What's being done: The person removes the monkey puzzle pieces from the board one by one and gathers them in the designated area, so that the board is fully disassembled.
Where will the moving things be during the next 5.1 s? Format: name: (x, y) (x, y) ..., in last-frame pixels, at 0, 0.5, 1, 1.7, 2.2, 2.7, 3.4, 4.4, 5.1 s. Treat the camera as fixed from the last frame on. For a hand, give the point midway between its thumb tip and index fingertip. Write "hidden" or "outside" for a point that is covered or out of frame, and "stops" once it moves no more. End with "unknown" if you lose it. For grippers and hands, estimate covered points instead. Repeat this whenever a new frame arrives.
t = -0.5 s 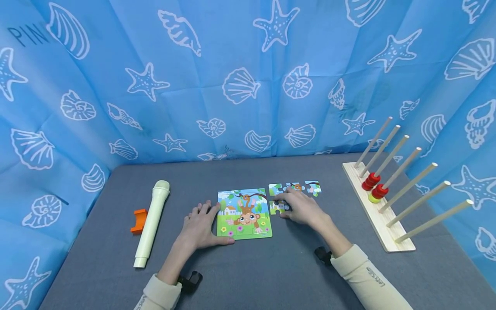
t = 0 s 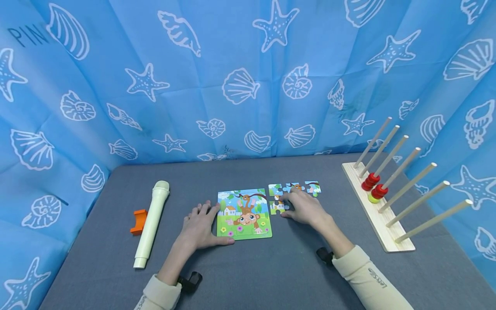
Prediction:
right hand: (285, 208) (284, 205) (269, 207) (245, 217) (239, 218) (239, 218) (239, 217) (243, 215) (243, 212)

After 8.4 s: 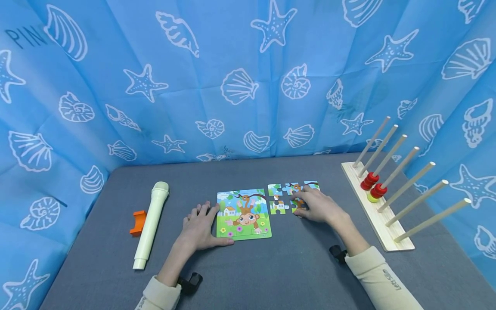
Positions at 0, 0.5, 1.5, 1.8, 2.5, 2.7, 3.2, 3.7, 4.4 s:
right hand: (297, 206) (297, 206) (271, 208) (260, 214) (254, 217) (254, 217) (256, 215) stops

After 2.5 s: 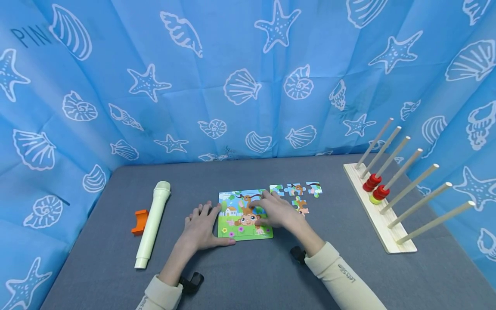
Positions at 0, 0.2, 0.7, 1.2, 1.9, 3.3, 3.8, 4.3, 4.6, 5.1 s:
puzzle piece with sky and trees: (260, 211) (260, 211) (259, 210) (259, 211) (260, 210) (295, 206) (318, 205) stops
right hand: (256, 217) (256, 217) (258, 216) (259, 215) (260, 214) (297, 206) (322, 207) (323, 208) (318, 206) (295, 207)

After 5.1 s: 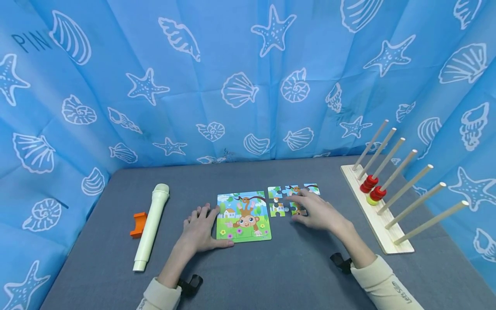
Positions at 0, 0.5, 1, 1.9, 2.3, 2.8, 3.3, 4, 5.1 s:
green puzzle piece with flowers: (226, 232) (226, 232) (226, 232) (225, 231) (225, 231) (225, 230) (225, 231) (229, 227) (280, 227)
right hand: (293, 208) (264, 218) (238, 230) (228, 237) (229, 237) (227, 237) (231, 234) (234, 228) (284, 229)

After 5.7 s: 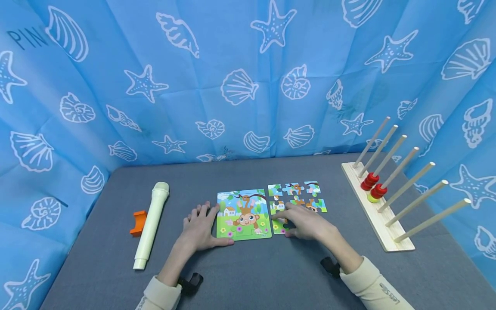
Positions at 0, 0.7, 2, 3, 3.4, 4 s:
puzzle piece with monkey face: (243, 230) (243, 230) (242, 230) (243, 228) (252, 226) (281, 229)
right hand: (283, 227) (254, 230) (243, 233) (245, 231) (255, 229) (282, 232)

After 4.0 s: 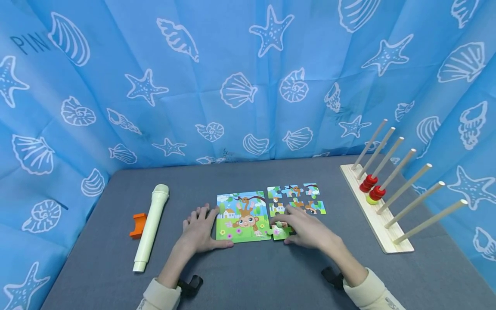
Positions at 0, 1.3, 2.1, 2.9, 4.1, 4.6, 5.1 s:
puzzle piece with monkey face: (281, 231) (301, 227) hidden (306, 226) stops
right hand: (282, 234) (301, 230) (283, 229) (259, 229) stops

